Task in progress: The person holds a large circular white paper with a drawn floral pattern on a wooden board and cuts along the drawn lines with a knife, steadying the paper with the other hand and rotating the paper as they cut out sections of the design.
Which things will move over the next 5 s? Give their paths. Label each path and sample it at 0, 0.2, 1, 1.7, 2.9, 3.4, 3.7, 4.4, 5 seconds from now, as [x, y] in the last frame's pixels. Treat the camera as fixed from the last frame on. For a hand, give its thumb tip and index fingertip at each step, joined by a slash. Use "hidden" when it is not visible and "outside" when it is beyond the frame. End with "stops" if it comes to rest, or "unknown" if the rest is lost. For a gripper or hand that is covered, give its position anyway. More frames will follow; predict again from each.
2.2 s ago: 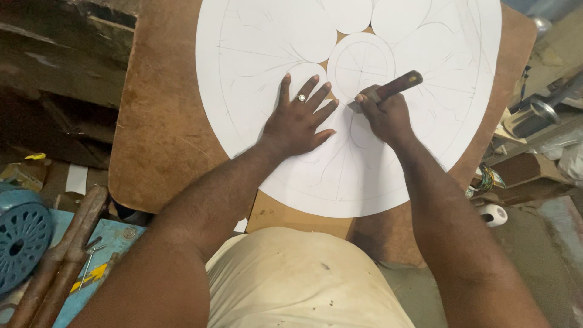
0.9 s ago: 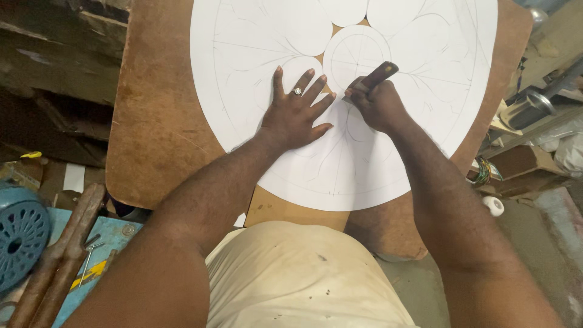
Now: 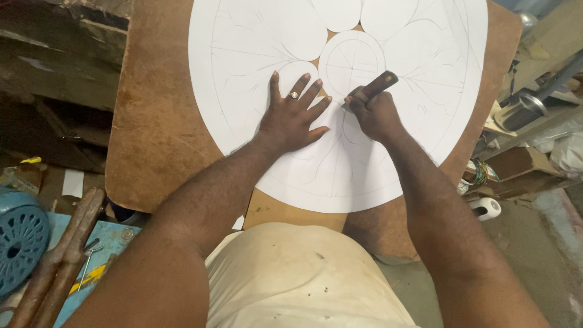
large circular white paper with floral pattern: [353, 65] [351, 65] [352, 65] [351, 67] [342, 83] stops
knife with reddish-brown handle: [371, 90] [371, 92] [377, 96] [378, 102] [391, 130] [393, 127] [392, 126] [389, 127] [385, 129]
left hand: [326, 130]/[327, 98] [326, 130]/[326, 98] [327, 130]/[327, 98] [326, 130]/[327, 97] [332, 153]/[335, 122] stops
right hand: [349, 98]/[350, 106] [350, 100]/[350, 106] [352, 102]/[352, 108] [353, 106]/[353, 114] [369, 120]/[363, 121] [370, 118]/[363, 120] [369, 117]/[362, 120] [365, 119]/[363, 120] [359, 123]/[354, 128]

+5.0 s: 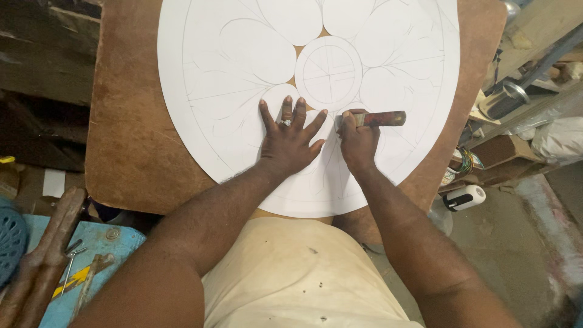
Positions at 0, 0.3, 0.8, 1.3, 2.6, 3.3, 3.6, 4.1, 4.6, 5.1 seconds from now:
large circular white paper with floral pattern: [328, 72] [327, 72] [327, 74] [356, 71] [363, 86] stops
knife with reddish-brown handle: [373, 119] [369, 122] [367, 123] [352, 145] [377, 119] [381, 109] [380, 101] [375, 85] stops
left hand: [321, 143]/[323, 112] [320, 143]/[322, 112] [318, 145]/[322, 112] [303, 109]/[322, 86] [327, 101]/[323, 56] stops
right hand: [347, 114]/[342, 119] [345, 116]/[341, 120] [343, 120]/[341, 123] [329, 138]/[326, 134] [352, 111]/[345, 111] [355, 101]/[349, 102] [354, 95]/[349, 98] [347, 82]/[343, 88] stops

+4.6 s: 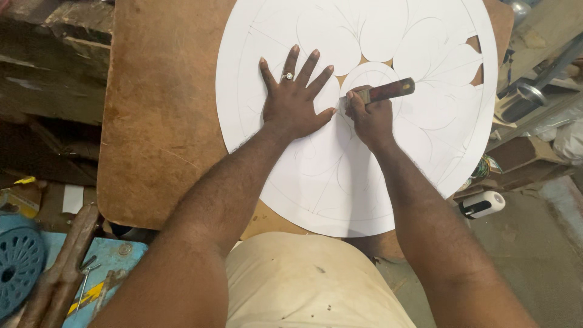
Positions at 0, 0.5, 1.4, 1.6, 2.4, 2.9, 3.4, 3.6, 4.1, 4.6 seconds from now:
knife with reddish-brown handle: [379, 93] [380, 93] [374, 90] [374, 91] [372, 95] [371, 99] [370, 101] [377, 100] [371, 106] [384, 101]
left hand: [332, 111]/[329, 66] [333, 111]/[330, 66] [331, 111]/[329, 66] [331, 111]/[329, 66] [330, 113]/[327, 68] [330, 113]/[327, 68] [330, 114]/[329, 75] [332, 116]/[332, 82] [331, 121]/[335, 103] [329, 124]/[328, 121]
right hand: [350, 92]/[348, 98] [352, 91]/[350, 97] [346, 92]/[345, 97] [346, 95]/[346, 101] [347, 103]/[346, 110] [347, 109]/[347, 113] [347, 113]/[347, 115] [347, 108]/[347, 113] [345, 109]/[343, 113] [353, 102]/[351, 107]

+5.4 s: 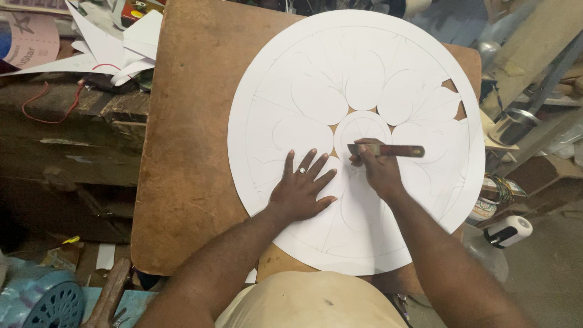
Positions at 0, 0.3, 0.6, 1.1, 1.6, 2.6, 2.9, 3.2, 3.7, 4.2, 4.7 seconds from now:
large circular white paper with floral pattern: [362, 138] [361, 140] [351, 136] [317, 127] [309, 129] stops
knife with reddish-brown handle: [386, 150] [387, 211] [362, 205] [351, 179] [349, 171] [349, 172] [349, 174] stops
left hand: [334, 201]/[333, 171] [334, 194]/[331, 161] [332, 196]/[326, 162] [320, 191]/[313, 162] [322, 190]/[316, 160] [324, 189]/[318, 159] [325, 191]/[320, 162] [324, 190]/[313, 159] [323, 191]/[318, 162] stops
right hand: [361, 148]/[357, 146] [381, 196]/[381, 184] [367, 200]/[366, 176] [350, 178]/[352, 150] [348, 165]/[348, 141] [346, 164]/[348, 141] [346, 165]/[350, 143] stops

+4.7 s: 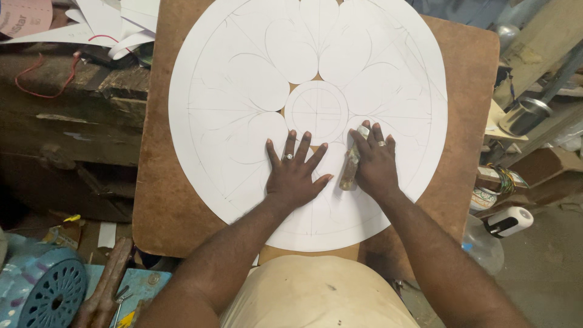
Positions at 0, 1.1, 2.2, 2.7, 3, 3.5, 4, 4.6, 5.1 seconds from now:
knife with reddish-brown handle: [352, 162] [392, 142] [387, 136] [387, 135] [386, 133] [382, 134] [377, 138] [373, 144] [376, 163]
left hand: [329, 178]/[324, 145] [330, 185]/[327, 149] [330, 184]/[328, 149] [331, 183]/[329, 148] [332, 183]/[329, 147] [331, 182]/[328, 147] [329, 182]/[325, 147] [325, 183]/[323, 148] [317, 183]/[319, 147]
right hand: [349, 153]/[354, 130] [369, 132]/[359, 129] [362, 134]/[357, 138] [362, 133]/[358, 137] [362, 132]/[357, 136] [359, 134]/[355, 137] [355, 139]/[352, 143] [349, 147]/[349, 149] [361, 148]/[362, 139]

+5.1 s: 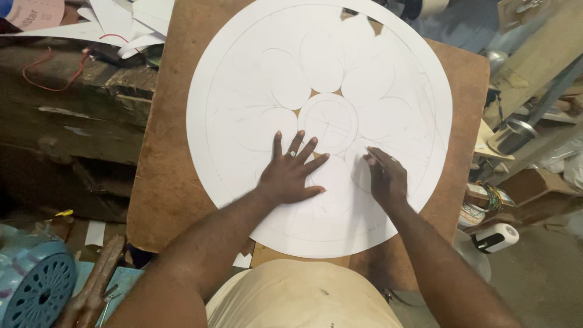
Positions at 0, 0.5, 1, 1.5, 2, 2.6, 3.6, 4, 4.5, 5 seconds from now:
large circular white paper with floral pattern: [327, 123] [347, 121] [350, 120] [347, 119] [348, 117] [347, 117] [351, 116] stops
knife with reddish-brown handle: [382, 173] [358, 212] [367, 211] [379, 157] [367, 138] [363, 137] [365, 136] [367, 140] [370, 145] [371, 149]
left hand: [322, 190]/[325, 154] [322, 163]/[326, 141] [336, 181]/[343, 154] [326, 168]/[324, 138] stops
right hand: [367, 158]/[368, 149] [348, 190]/[347, 173] [354, 188]/[352, 173] [356, 153]/[351, 151] [342, 140]/[343, 142] [339, 140]/[340, 142] [344, 141]/[346, 145] [346, 144]/[346, 146] [349, 148]/[349, 152] [350, 151]/[349, 156]

